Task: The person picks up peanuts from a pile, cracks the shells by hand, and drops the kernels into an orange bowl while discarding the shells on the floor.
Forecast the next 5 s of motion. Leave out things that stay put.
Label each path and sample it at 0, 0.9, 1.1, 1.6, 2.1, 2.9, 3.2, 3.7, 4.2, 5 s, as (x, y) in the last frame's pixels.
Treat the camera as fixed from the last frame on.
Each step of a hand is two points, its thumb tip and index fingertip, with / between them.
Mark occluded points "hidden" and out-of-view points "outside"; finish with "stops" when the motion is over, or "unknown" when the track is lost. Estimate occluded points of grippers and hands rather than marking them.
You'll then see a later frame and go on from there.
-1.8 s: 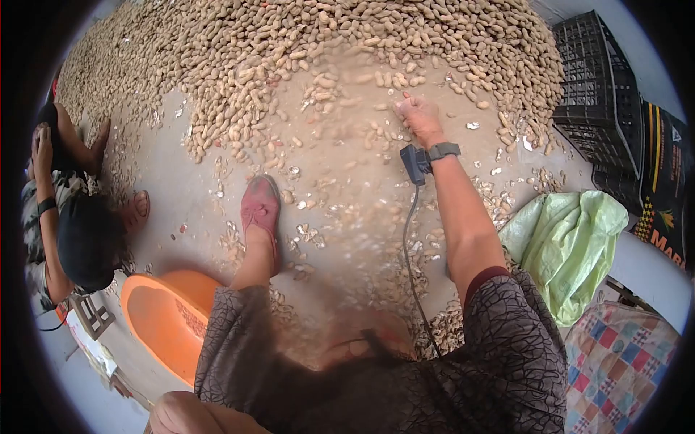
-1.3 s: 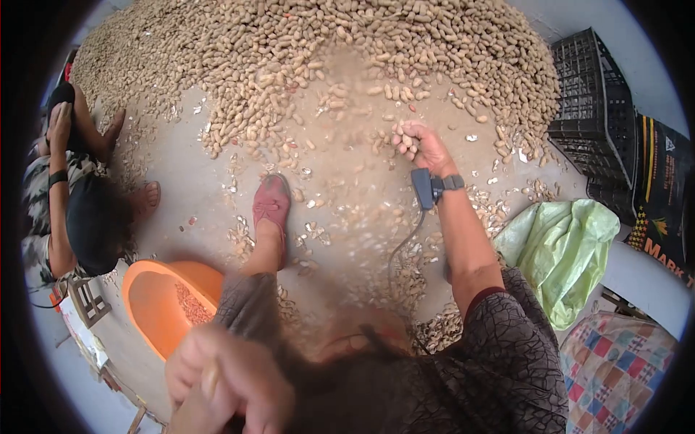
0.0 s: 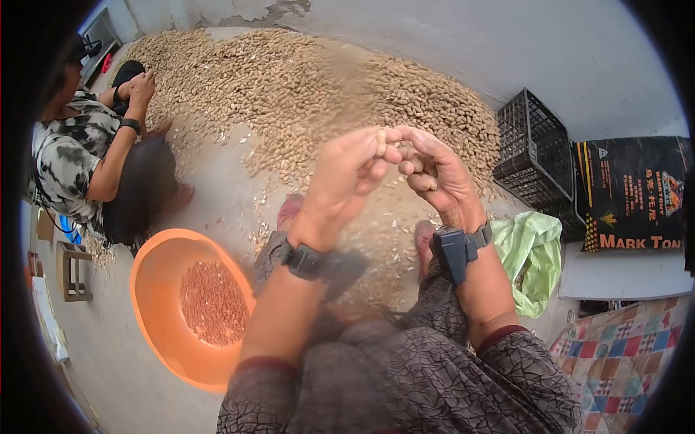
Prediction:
handful of unshelled peanuts: (418, 175) (439, 184) (439, 183) hidden hidden hidden hidden hidden hidden hidden
peanut pod: (381, 143) (421, 142) (425, 144) (434, 150) (426, 142) (413, 148) (407, 153) (419, 155) (419, 149) (427, 152)
left hand: (375, 138)/(398, 135) (421, 141)/(440, 163) (423, 140)/(439, 147) (420, 148)/(443, 147) (414, 135)/(426, 138) (401, 140)/(413, 135) (393, 144)/(408, 139) (413, 140)/(421, 139) (403, 132)/(413, 154) (410, 153)/(423, 152)
right hand: (414, 138)/(398, 131) (425, 146)/(413, 154) (439, 136)/(422, 152) (427, 152)/(411, 153) (434, 141)/(431, 152) (420, 142)/(414, 151) (418, 143)/(413, 150) (432, 148)/(423, 148) (426, 154)/(426, 150) (437, 144)/(430, 145)

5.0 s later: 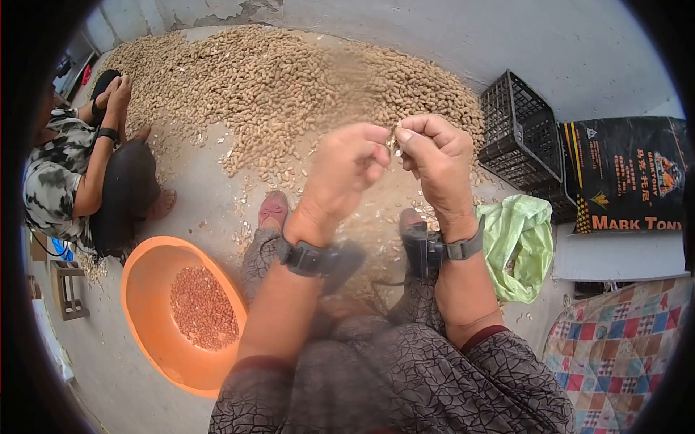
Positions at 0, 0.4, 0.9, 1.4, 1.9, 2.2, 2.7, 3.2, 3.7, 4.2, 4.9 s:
peanut pod: hidden hidden hidden (402, 160) (384, 136) (382, 126) (395, 132) (409, 135) (396, 127) (385, 136) (363, 143)
left hand: (376, 141)/(391, 139) (378, 131)/(389, 135) (398, 159)/(401, 167) (403, 151)/(407, 163) (381, 122)/(396, 127) (373, 119)/(385, 131) (387, 123)/(404, 135) (415, 135)/(427, 148) (394, 121)/(406, 147) (380, 130)/(395, 134) (342, 127)/(361, 130)
right hand: (404, 130)/(397, 130) (410, 115)/(390, 142) (398, 127)/(384, 149) (406, 134)/(393, 143) (399, 137)/(391, 144) (411, 123)/(395, 139) (395, 141)/(383, 138) (401, 142)/(393, 156) (396, 122)/(389, 146) (397, 136)/(388, 146) (372, 141)/(369, 147)

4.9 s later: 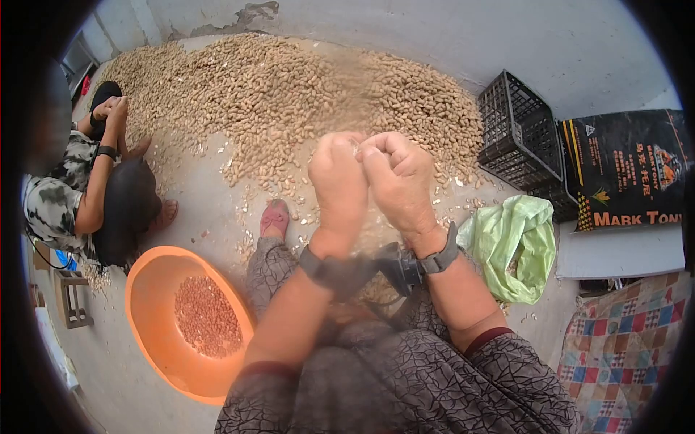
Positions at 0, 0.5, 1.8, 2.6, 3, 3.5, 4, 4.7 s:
handful of unshelled peanuts: hidden (398, 158) (416, 177) hidden hidden hidden hidden hidden
peanut pod: hidden hidden (402, 155) (392, 138) (406, 144) (393, 139) (389, 143) (395, 143)
left hand: (337, 134)/(356, 137) (372, 139)/(380, 165) (389, 149)/(396, 151) (381, 139)/(398, 155) (390, 141)/(412, 150) (387, 140)/(411, 151) (381, 144)/(392, 140) (347, 128)/(372, 136)
right hand: (366, 148)/(364, 154) (400, 138)/(393, 148) (414, 124)/(388, 145) (395, 147)/(392, 144) (393, 157)/(394, 154) (395, 145)/(402, 163) (394, 143)/(391, 162) (398, 143)/(391, 159)

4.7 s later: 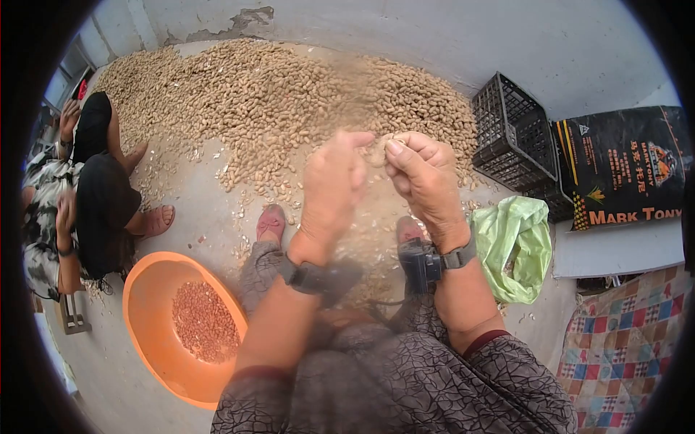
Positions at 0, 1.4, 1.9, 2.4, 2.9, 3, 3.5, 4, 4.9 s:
peanut pod: hidden (382, 155) (382, 148) (389, 152) (395, 150) (394, 152) (375, 137) (392, 144) (394, 146)
left hand: (341, 132)/(366, 139) (375, 143)/(393, 146) (366, 136)/(387, 151) (385, 147)/(402, 154) (402, 151)/(416, 163) (397, 149)/(413, 164) (361, 134)/(383, 147) (379, 137)/(398, 154) (365, 131)/(388, 160)
right hand: (392, 146)/(386, 162) (391, 150)/(378, 146) (383, 155)/(390, 147) (382, 159)/(374, 162) (397, 151)/(379, 155) (395, 151)/(379, 155) (398, 132)/(385, 136) (392, 145)/(387, 146) (385, 154)/(385, 153)

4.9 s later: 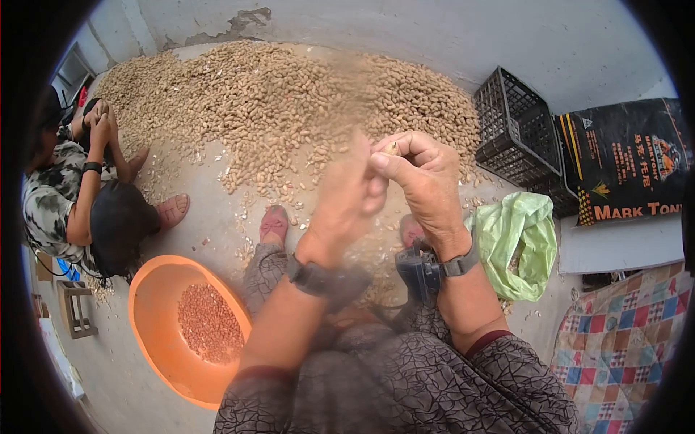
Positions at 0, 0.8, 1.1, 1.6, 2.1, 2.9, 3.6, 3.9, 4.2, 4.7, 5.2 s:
peanut pod: (389, 149) (380, 159) (377, 159) (378, 152) (409, 132) (371, 160) hidden hidden hidden hidden hidden
left hand: (359, 134)/(384, 162) (367, 141)/(373, 179) (363, 142)/(376, 172) (353, 140)/(380, 155) (363, 148)/(377, 164) (353, 143)/(361, 170) (299, 137)/(314, 149) (257, 145)/(271, 153) (239, 148)/(253, 153) (230, 156)/(243, 160) (233, 152)/(247, 160)
right hand: (379, 157)/(379, 156) (384, 166)/(386, 165) (379, 167)/(382, 164) (377, 154)/(373, 151) (403, 134)/(391, 137) (364, 174)/(372, 174) (361, 215)/(365, 215) (371, 181)/(379, 189) (372, 170)/(376, 176) (351, 178)/(354, 179) (361, 171)/(357, 176)

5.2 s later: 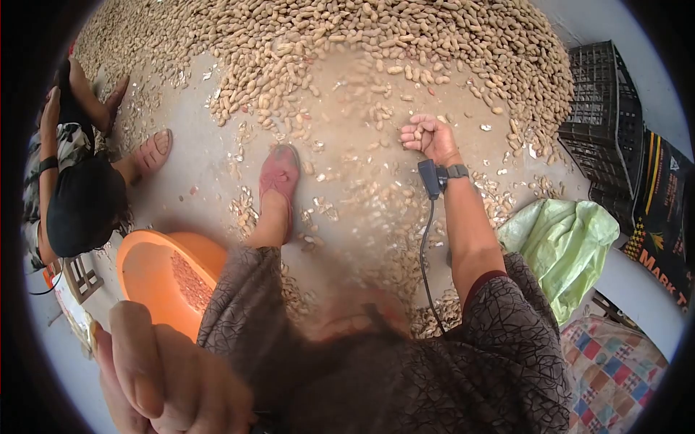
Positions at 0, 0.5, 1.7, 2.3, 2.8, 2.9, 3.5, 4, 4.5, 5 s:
handful of unshelled peanuts: (419, 132) hidden (442, 153) (444, 154) (446, 155) (440, 157) (428, 150) (436, 290) outside hidden
peanut pod: hidden hidden hidden hidden hidden hidden hidden (326, 181) hidden outside
left hand: (87, 297)/(127, 371) (92, 303)/(161, 418) (144, 292)/(206, 394) (150, 296)/(204, 385) (170, 343)/outside (167, 343)/outside (123, 353)/outside outside/(199, 382) unknown
right hand: (422, 116)/(413, 122) (373, 126)/(384, 128) (444, 133)/(438, 136) (407, 136)/(409, 131) (449, 136)/(442, 140) (437, 139)/(434, 145) (421, 135)/(420, 137) (368, 177)/(358, 202) unknown

